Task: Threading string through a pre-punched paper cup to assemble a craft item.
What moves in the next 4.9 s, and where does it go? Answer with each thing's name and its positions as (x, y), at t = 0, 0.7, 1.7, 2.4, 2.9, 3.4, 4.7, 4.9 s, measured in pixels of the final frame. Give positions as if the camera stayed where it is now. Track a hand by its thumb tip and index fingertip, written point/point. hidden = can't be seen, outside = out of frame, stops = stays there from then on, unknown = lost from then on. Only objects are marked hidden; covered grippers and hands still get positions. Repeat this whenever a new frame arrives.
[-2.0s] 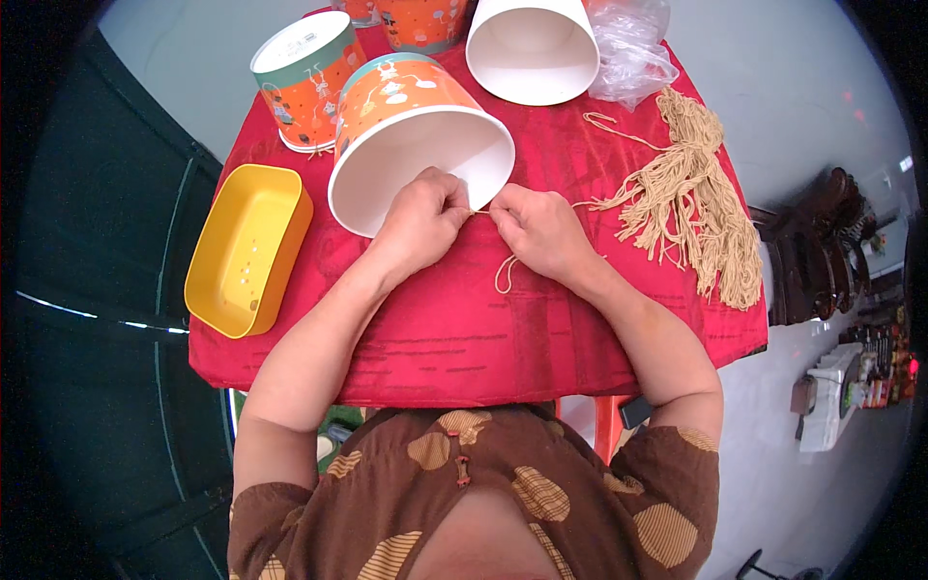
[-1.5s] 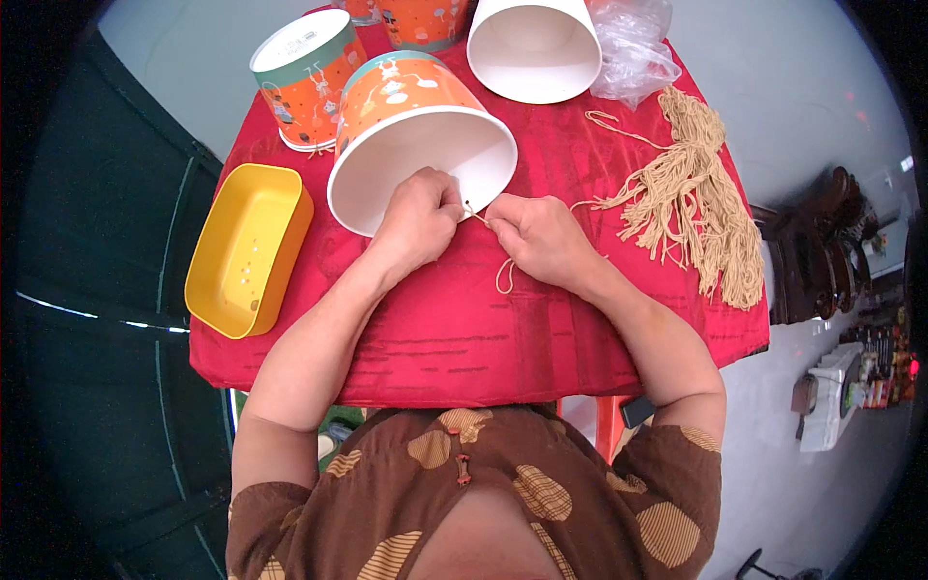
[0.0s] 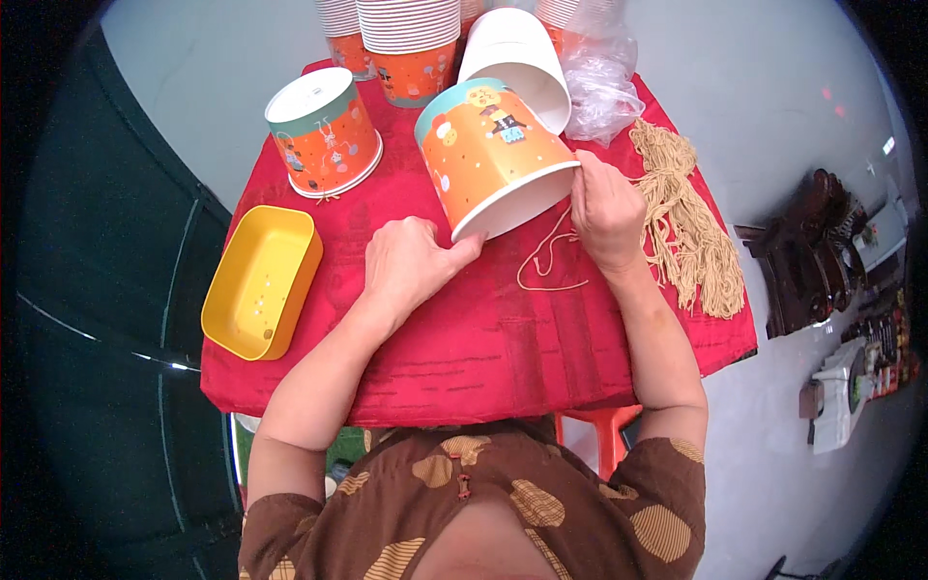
orange printed paper cup: (493, 157) (399, 125) (411, 133) (423, 138) (423, 139) (434, 143) (418, 144) (386, 149)
single tan string: (542, 244) (502, 187) (431, 228) (440, 232) (441, 234) (438, 235) (435, 208) (412, 224)
left hand: (478, 242)/(429, 262) (417, 188)/(430, 206) (435, 198)/(448, 230) (449, 208)/(463, 247) (449, 208)/(460, 248) (458, 209)/(472, 233) (438, 198)/(467, 215) (419, 193)/(455, 243)
right hand: (580, 166)/(580, 152) (517, 209)/(519, 199) (574, 170)/(563, 167) (559, 173)/(529, 174) (561, 175)/(539, 173) (493, 235)/(488, 227) (496, 230)/(498, 234) (501, 223)/(502, 226)

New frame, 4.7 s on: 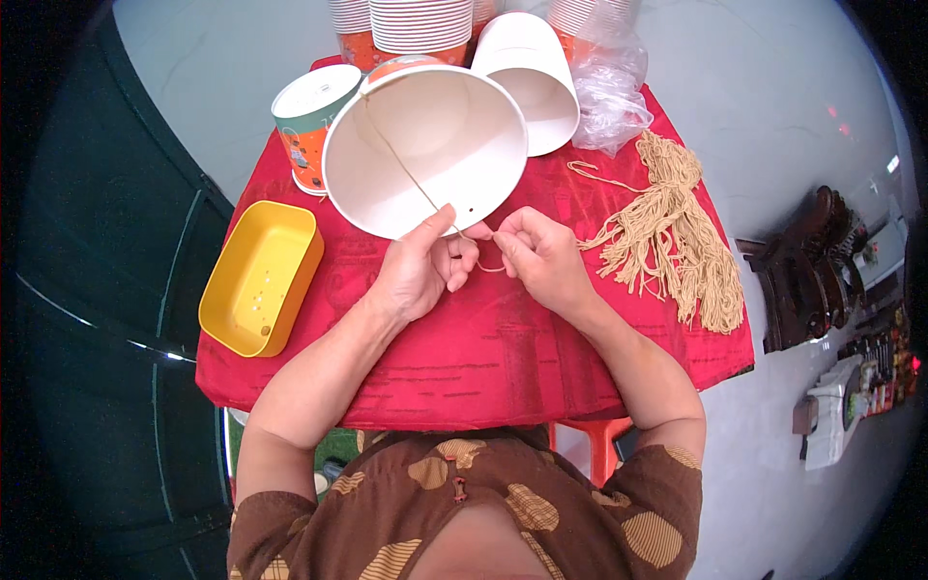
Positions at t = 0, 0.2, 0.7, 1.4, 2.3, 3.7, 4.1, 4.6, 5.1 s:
orange printed paper cup: (425, 146) (393, 150) (436, 161) (450, 166) (449, 168) (448, 177) (419, 211) stops
single tan string: (439, 212) (416, 227) (427, 236) (435, 242) (440, 245) (452, 255) (458, 244) stops
left hand: (443, 202)/(471, 220) (424, 196)/(458, 248) (441, 214)/(448, 290) (446, 221)/(445, 296) (451, 223)/(457, 295) (466, 235)/(476, 232) (463, 254)/(463, 238) (467, 251)/(462, 254) (464, 257)/(455, 265)
right hand: (499, 236)/(502, 240) (505, 230)/(506, 232) (502, 244)/(509, 254) (491, 254)/(511, 261) (493, 249)/(500, 250) (498, 231)/(490, 243) (485, 248)/(481, 248) (485, 248)/(481, 253) (496, 232)/(511, 252)

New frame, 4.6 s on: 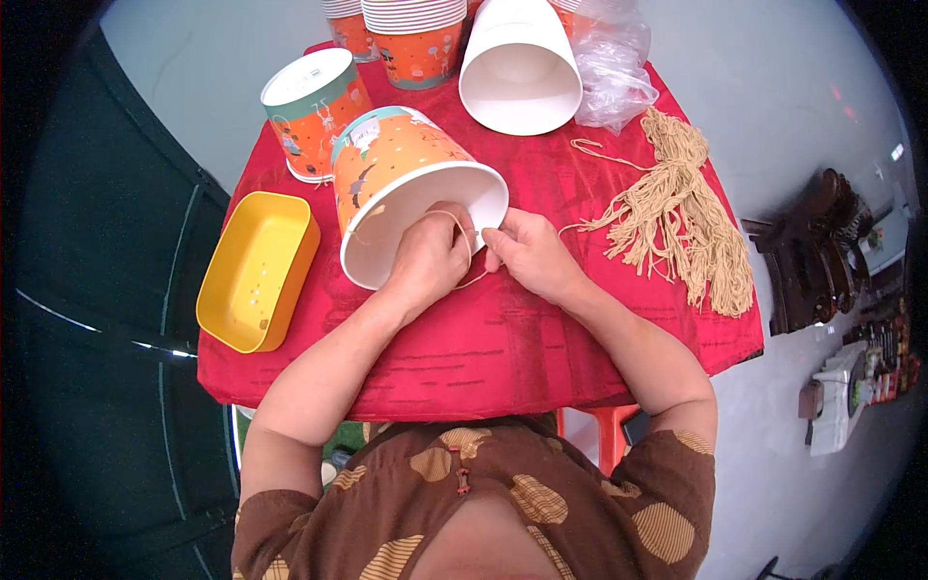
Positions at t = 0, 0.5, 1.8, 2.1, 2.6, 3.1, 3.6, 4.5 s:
orange printed paper cup: (416, 193) (422, 189) (443, 181) (439, 182) (436, 179) (434, 176) (431, 177) (426, 178)
single tan string: (461, 226) (459, 223) (462, 261) (479, 269) (472, 257) (471, 255) (462, 246) (439, 307)
left hand: (468, 234)/(463, 237) (465, 240)/(456, 248) (482, 265)/(476, 258) (475, 251)/(475, 255) (482, 241)/(475, 249) (481, 241)/(470, 247) (477, 239)/(474, 239) (471, 250)/(473, 239)
right hand: (487, 231)/(483, 235) (498, 214)/(514, 234) (479, 290)/(473, 294) (501, 227)/(496, 231) (501, 233)/(492, 220) (495, 235)/(496, 236) (496, 237)/(498, 244) (466, 341)/(451, 338)

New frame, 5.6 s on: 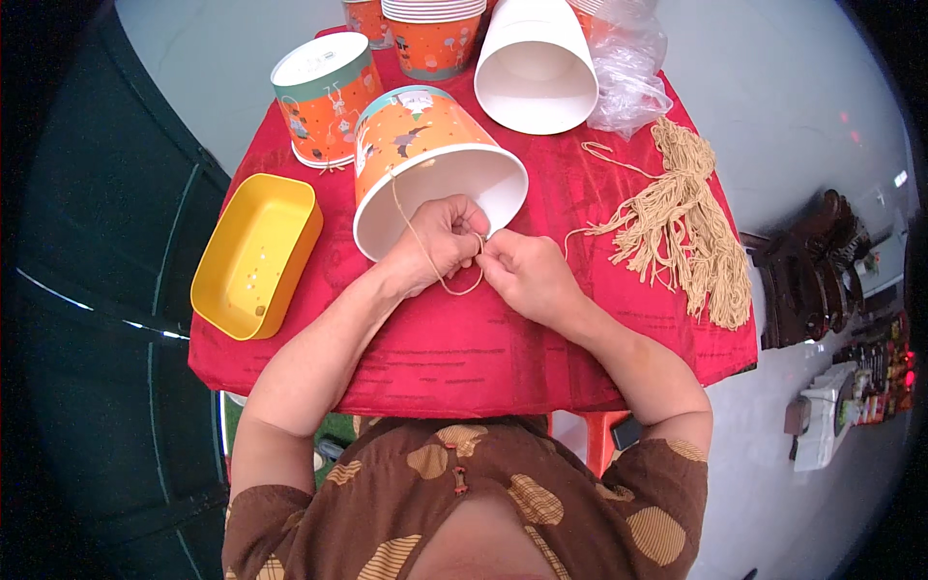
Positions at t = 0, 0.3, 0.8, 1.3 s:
single tan string: (441, 280) (439, 277) (435, 278) (451, 263)
left hand: (477, 247)/(481, 235) (482, 248)/(483, 238) (473, 247)/(481, 236) (475, 227)/(478, 214)
right hand: (480, 258)/(489, 259) (480, 259)/(480, 266) (505, 226)/(508, 217) (496, 223)/(494, 215)

